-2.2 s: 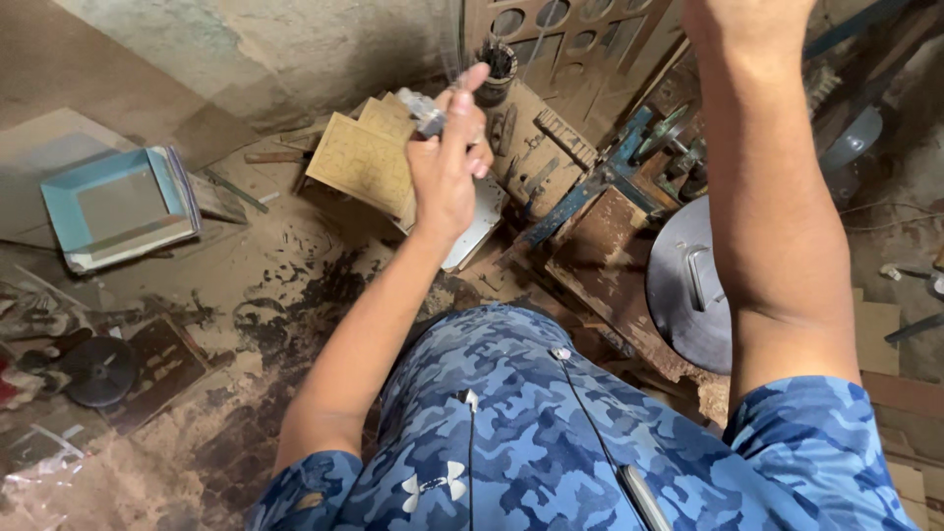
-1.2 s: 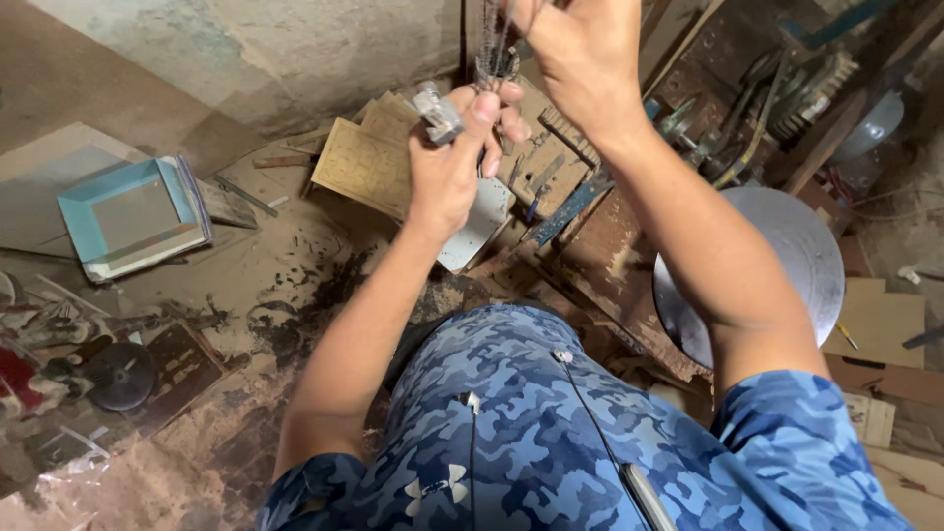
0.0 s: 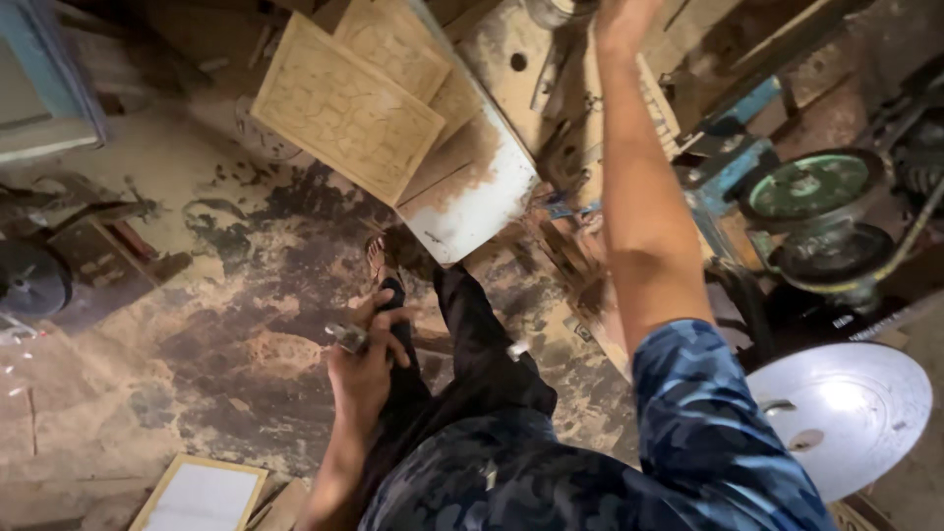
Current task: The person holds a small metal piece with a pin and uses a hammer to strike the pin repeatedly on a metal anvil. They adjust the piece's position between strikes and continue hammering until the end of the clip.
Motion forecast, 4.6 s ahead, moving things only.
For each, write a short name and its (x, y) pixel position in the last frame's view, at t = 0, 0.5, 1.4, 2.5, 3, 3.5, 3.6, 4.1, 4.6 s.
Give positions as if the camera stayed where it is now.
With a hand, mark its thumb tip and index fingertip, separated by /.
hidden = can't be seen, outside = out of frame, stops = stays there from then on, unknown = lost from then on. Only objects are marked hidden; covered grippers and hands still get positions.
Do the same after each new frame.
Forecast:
small metal clamp with dark handle: (350, 338) (353, 331) outside outside outside outside outside outside outside
thin metal pin: hidden (396, 243) outside outside outside outside outside outside outside
L-shaped hex key: (774, 407) (774, 407) (774, 407) (774, 407) (774, 407) (774, 407) (774, 407) (774, 407) (755, 397)
left hand: (381, 316)/(388, 296) (387, 315)/(413, 304) outside outside outside outside outside outside outside

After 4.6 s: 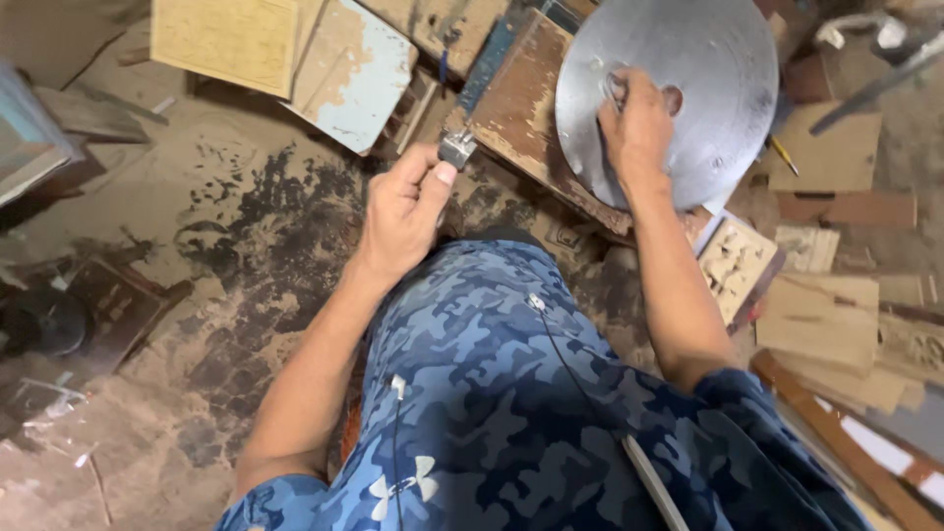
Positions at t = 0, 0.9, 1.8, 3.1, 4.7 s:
small metal clamp with dark handle: (454, 152) (418, 182) (434, 399) outside outside
thin metal pin: (478, 109) hidden hidden hidden outside
L-shaped hex key: (609, 91) (475, 173) (538, 429) outside hidden
left hand: (449, 165)/(460, 164) (398, 197)/(447, 206) (495, 483)/(533, 382) outside outside
right hand: (609, 106)/(619, 79) (505, 172)/(486, 183) (523, 456)/(507, 433) outside outside

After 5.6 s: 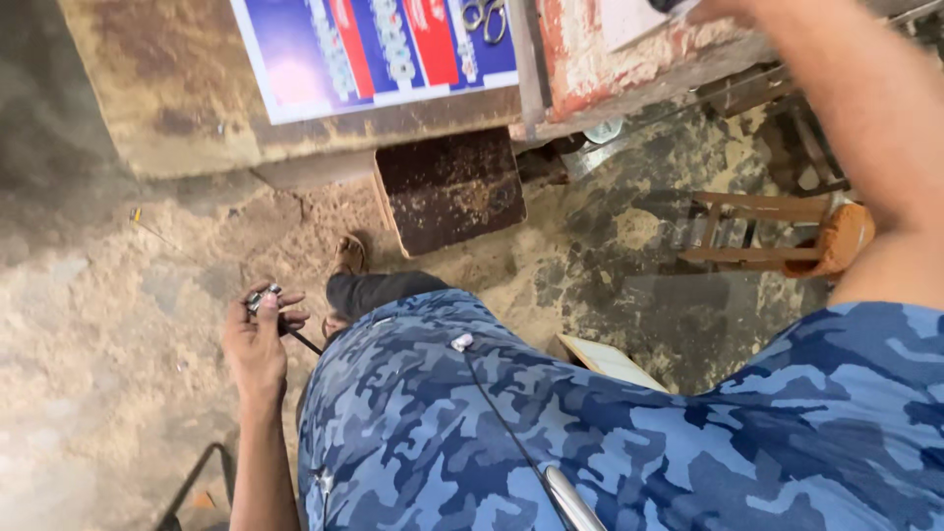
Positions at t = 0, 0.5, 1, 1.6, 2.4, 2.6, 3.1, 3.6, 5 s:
small metal clamp with dark handle: (271, 305) (240, 198) (168, 150) outside hidden hidden hidden hidden hidden
left hand: (267, 295)/(268, 282) (239, 185)/(241, 176) (159, 139)/(167, 126) outside unknown

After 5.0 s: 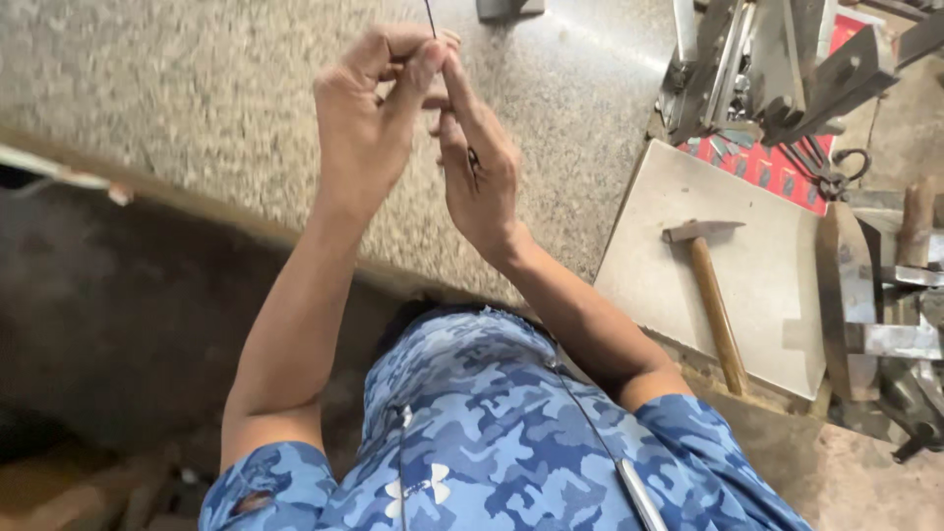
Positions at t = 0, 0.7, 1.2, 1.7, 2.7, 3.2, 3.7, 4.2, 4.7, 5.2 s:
small metal clamp with dark handle: (465, 140) (429, 62) (360, 71) (384, 109) (392, 101) (391, 95) (396, 135) (396, 128) (405, 113) (392, 93)
thin metal pin: (434, 30) hidden hidden (467, 67) (468, 61) (470, 54) (473, 86) (473, 78) (469, 66) (464, 54)
toothed metal anvil block: (509, 9) (509, 9) (495, 22) (487, 87) stops
wooden-handled hammer: (710, 288) (710, 288) (710, 288) (705, 277) (560, 78) (566, 80) (547, 84) (550, 84) (572, 85) (554, 88)
left hand: (439, 57)/(443, 53) (411, 12)/(437, 20) (370, 83)/(364, 59) (388, 121)/(386, 90) (394, 115)/(391, 86) (388, 109)/(392, 77) (388, 128)/(409, 134) (389, 123)/(408, 130) (390, 117)/(404, 113) (384, 105)/(389, 82)
right hand: (449, 123)/(455, 66) (434, 35)/outside (508, 19)/outside (675, 261)/(715, 251) (538, 100)/(547, 35) (550, 101)/(565, 42) (539, 103)/(549, 42) (535, 105)/(545, 45) (552, 110)/(570, 51) (540, 109)/(552, 52)

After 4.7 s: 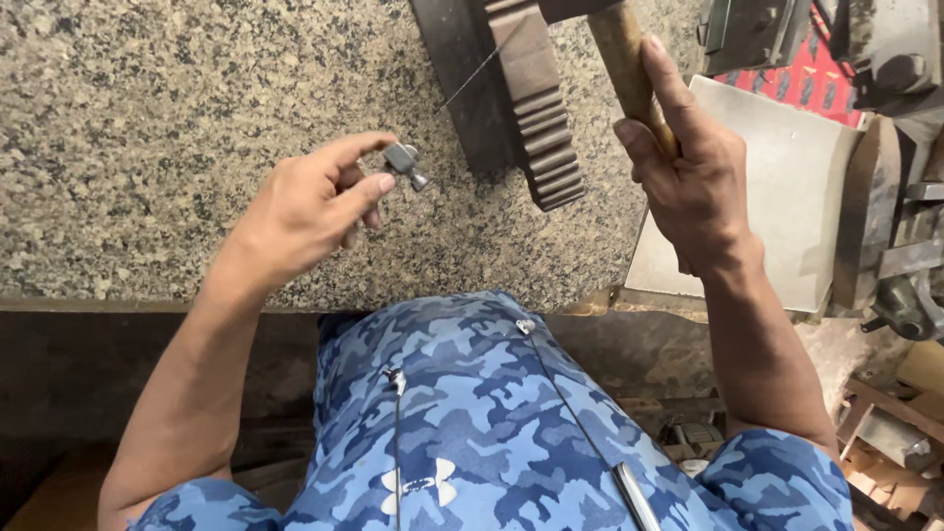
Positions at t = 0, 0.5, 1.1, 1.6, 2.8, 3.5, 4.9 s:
small metal clamp with dark handle: (397, 161) (383, 156) (405, 127) (405, 121) (437, 88) (461, 67) (414, 128)
thin metal pin: (479, 68) (482, 72) (474, 71) (473, 68) (485, 51) (498, 41) (489, 68)
wooden-handled hammer: (628, 68) (605, 82) (608, 84) (605, 75) (590, 73) (594, 67) (624, 77)
left hand: (381, 181)/(392, 154) (377, 181)/(371, 138) (396, 148)/(390, 105) (398, 143)/(394, 96) (420, 115)/(421, 67) (448, 94)/(448, 46) (398, 129)/(416, 126)
right hand: (616, 132)/(652, 47) (602, 138)/(631, 65) (605, 137)/(635, 61) (601, 130)/(627, 46) (591, 136)/(613, 54) (594, 134)/(616, 50) (620, 136)/(649, 57)

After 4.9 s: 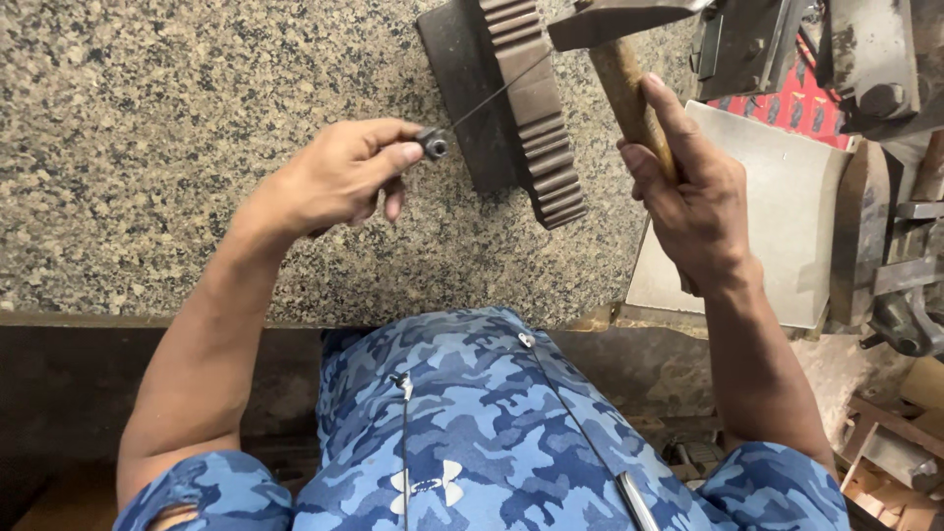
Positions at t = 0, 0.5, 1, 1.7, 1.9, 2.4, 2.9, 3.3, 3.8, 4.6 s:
small metal clamp with dark handle: (428, 146) (412, 150) (418, 144) (435, 128) (442, 122) (459, 111) (477, 96) (482, 92) (482, 90) (418, 142)
thin metal pin: (500, 90) (481, 95) (479, 98) (486, 93) (488, 91) (494, 88) (506, 79) (510, 78) (500, 84) (482, 95)
wooden-handled hammer: (630, 100) (602, 100) (591, 102) (591, 103) (593, 101) (585, 103) (589, 106) (589, 100) (574, 104) (604, 103)
left hand: (413, 147)/(429, 144) (398, 152)/(419, 151) (405, 146)/(424, 143) (421, 133)/(441, 133) (430, 127)/(450, 129) (447, 113)/(465, 117) (461, 101)/(479, 106) (469, 94)/(486, 99) (475, 91)/(491, 96) (413, 165)/(410, 115)
right hand: (625, 155)/(653, 82) (604, 153)/(618, 80) (597, 153)/(609, 81) (597, 157)/(608, 92) (603, 159)/(613, 90) (599, 161)/(610, 88) (599, 162)/(611, 90) (596, 158)/(609, 84) (591, 161)/(598, 90) (608, 158)/(623, 88)

